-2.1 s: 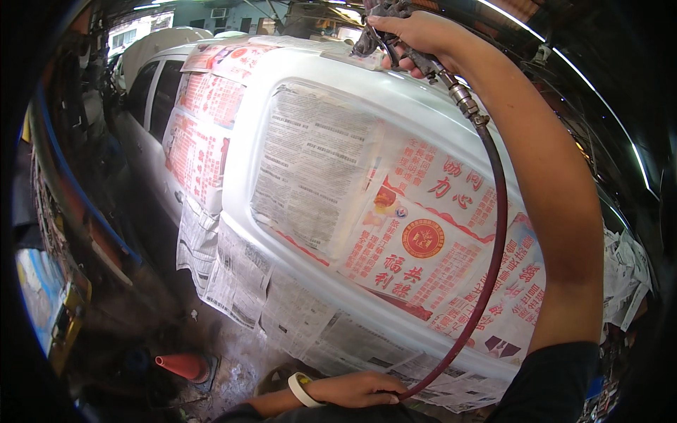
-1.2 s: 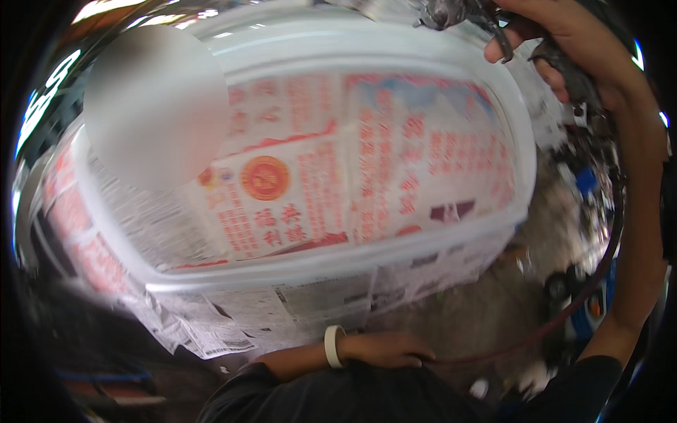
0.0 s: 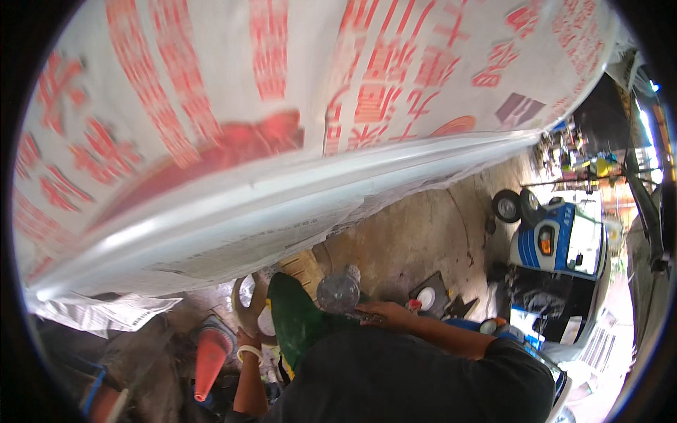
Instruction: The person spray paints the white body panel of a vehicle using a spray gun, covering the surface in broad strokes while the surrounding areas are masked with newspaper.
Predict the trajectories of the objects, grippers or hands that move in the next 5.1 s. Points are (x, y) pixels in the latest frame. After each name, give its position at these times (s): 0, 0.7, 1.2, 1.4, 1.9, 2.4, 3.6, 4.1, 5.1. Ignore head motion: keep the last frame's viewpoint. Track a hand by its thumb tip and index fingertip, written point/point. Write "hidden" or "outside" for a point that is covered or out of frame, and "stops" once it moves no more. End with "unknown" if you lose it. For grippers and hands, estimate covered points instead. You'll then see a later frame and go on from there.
paint spray gun with cup: (349, 307) (420, 274) (462, 265) (472, 248) (505, 203) (526, 174) (534, 160) (554, 156) (599, 99)
red air hose: hidden (364, 255) hidden hidden hidden (493, 201) (517, 191) (505, 177) (505, 95)
left hand: (258, 332)/(238, 324) (339, 283)/(326, 276) (432, 271)/(426, 266) (448, 249)/(443, 246) (480, 222)/(480, 217) (491, 201)/(488, 193) (515, 183)/(514, 182) (510, 191)/(502, 179) (490, 188)/(484, 187)
right hand: (363, 327)/(353, 306) (417, 288)/(412, 285) (457, 276)/(456, 269) (467, 257)/(469, 250) (498, 208)/(499, 206) (521, 184)/(518, 179) (539, 172)/(525, 172) (559, 165)/(546, 167) (594, 107)/(590, 92)

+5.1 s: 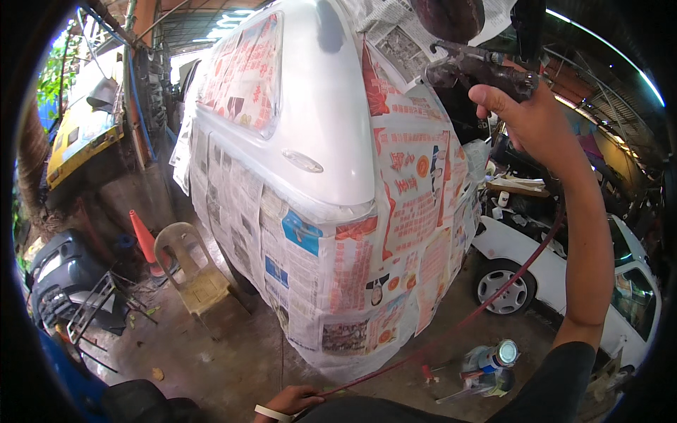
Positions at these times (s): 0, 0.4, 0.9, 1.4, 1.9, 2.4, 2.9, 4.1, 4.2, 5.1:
paint spray gun with cup: (465, 66) (454, 163) (465, 24) (412, 7) outside outside outside outside outside outside
red air hose: (481, 309) (496, 352) (483, 307) (504, 333) (488, 275) (471, 224) (470, 229) (502, 263) (503, 270) (514, 281)
left hand: (321, 401)/(321, 396) (327, 403)/(326, 399) (327, 396)/(327, 391) (315, 394)/(318, 394) (254, 390)/(268, 390) (239, 376)/(256, 378) (245, 376)/(262, 375) (268, 360)/(280, 362) (268, 360)/(281, 361) (256, 350)/(268, 355)
right hand: (470, 98)/(480, 94) (479, 188)/(482, 184) (463, 52)/(488, 75) (430, 18)/(450, 17) outside outside outside outside outside outside

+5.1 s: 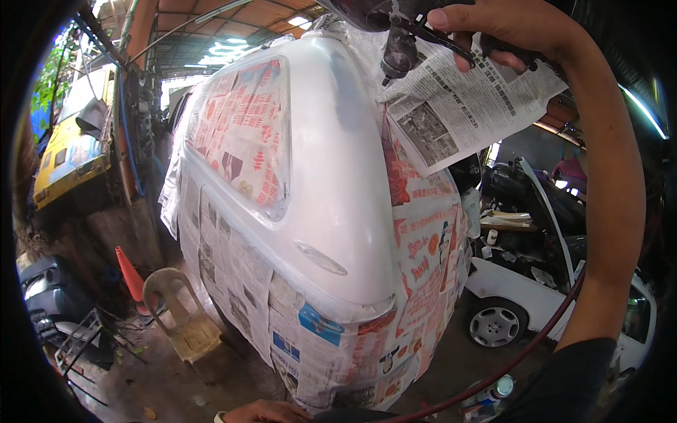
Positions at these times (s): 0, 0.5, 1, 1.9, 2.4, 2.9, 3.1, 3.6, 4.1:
paint spray gun with cup: (402, 25) (363, 0) outside outside (408, 29) (456, 78) (445, 63) (466, 107) (497, 129)
red air hose: (518, 357) (491, 347) (495, 356) (461, 325) (488, 364) (506, 375) (496, 365) (501, 368) (502, 370)
right hand: (420, 22)/(454, 50) outside outside/(393, 3) outside outside/(447, 21) (490, 69)/(502, 88) (467, 56)/(487, 80) (494, 119)/(499, 120) (507, 144)/(506, 135)

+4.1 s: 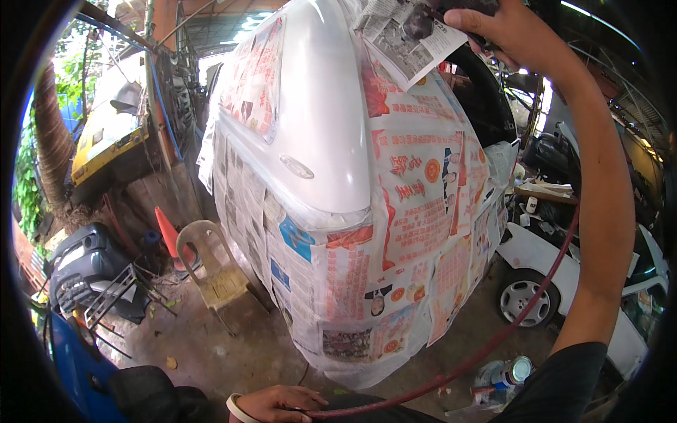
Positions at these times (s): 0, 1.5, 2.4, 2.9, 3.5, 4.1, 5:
paint spray gun with cup: (439, 13) outside (378, 5) (500, 245) (293, 387) (195, 375) (223, 285)
red air hose: (502, 336) (491, 337) (487, 323) (448, 392) (280, 338) (259, 357) hidden
left hand: outside/(322, 419) outside outside (329, 412)/(331, 408) (287, 414)/(300, 400) (226, 409)/(235, 403) (245, 360)/(255, 361)
right hand: (448, 20)/(463, 23) outside outside/(402, 1) (506, 302)/(509, 257) (290, 409)/(287, 386) (198, 395)/(200, 380) (210, 308)/(217, 291)

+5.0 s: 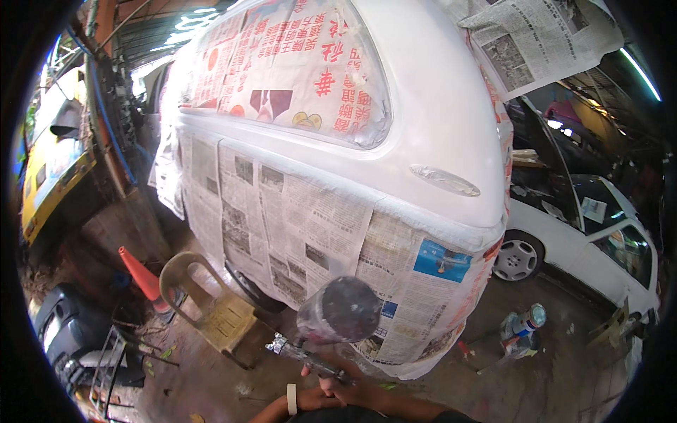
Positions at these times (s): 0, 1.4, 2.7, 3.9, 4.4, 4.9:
paint spray gun with cup: (315, 347) outside outside outside outside outside
red air hose: hidden outside (418, 406) (348, 327) (354, 307) (409, 331)
left hand: (340, 406)/(346, 401) (244, 385)/(256, 388) (222, 370)/(234, 371) (194, 350)/(209, 354) (193, 343)/(206, 345) (207, 353)/(217, 355)
right hand: (317, 382)/(308, 357) outside/(482, 36) outside outside outside outside

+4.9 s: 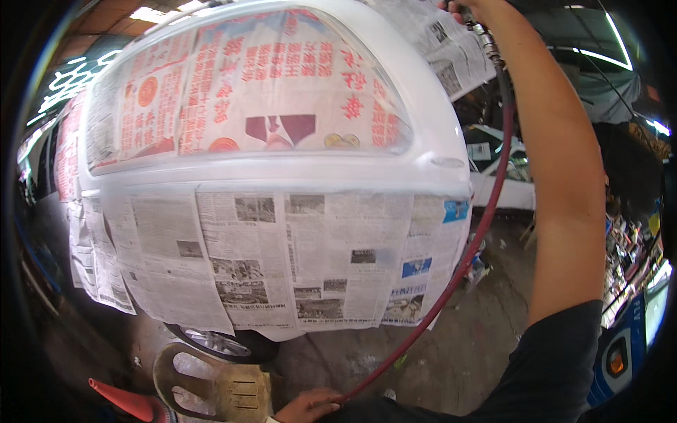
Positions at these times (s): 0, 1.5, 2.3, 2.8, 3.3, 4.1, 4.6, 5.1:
paint spray gun with cup: (469, 15) (526, 135) (536, 177) (554, 185) (533, 202) (522, 161) (461, 167) (391, 199)
red air hose: (474, 249) (518, 351) (510, 368) (512, 373) (498, 374) (503, 357) (489, 365) (447, 368)
left hand: (336, 408)/(341, 403) (352, 418)/(356, 412) (350, 419)/(356, 412) (351, 419)/(358, 412) (342, 421)/(349, 414) stops
right hand: outside (528, 143)/(527, 160) (542, 189)/(534, 204) (552, 194)/(549, 206) (534, 214)/(528, 226) (517, 183)/(523, 189) (456, 193)/(465, 197) (389, 231)/(412, 214)

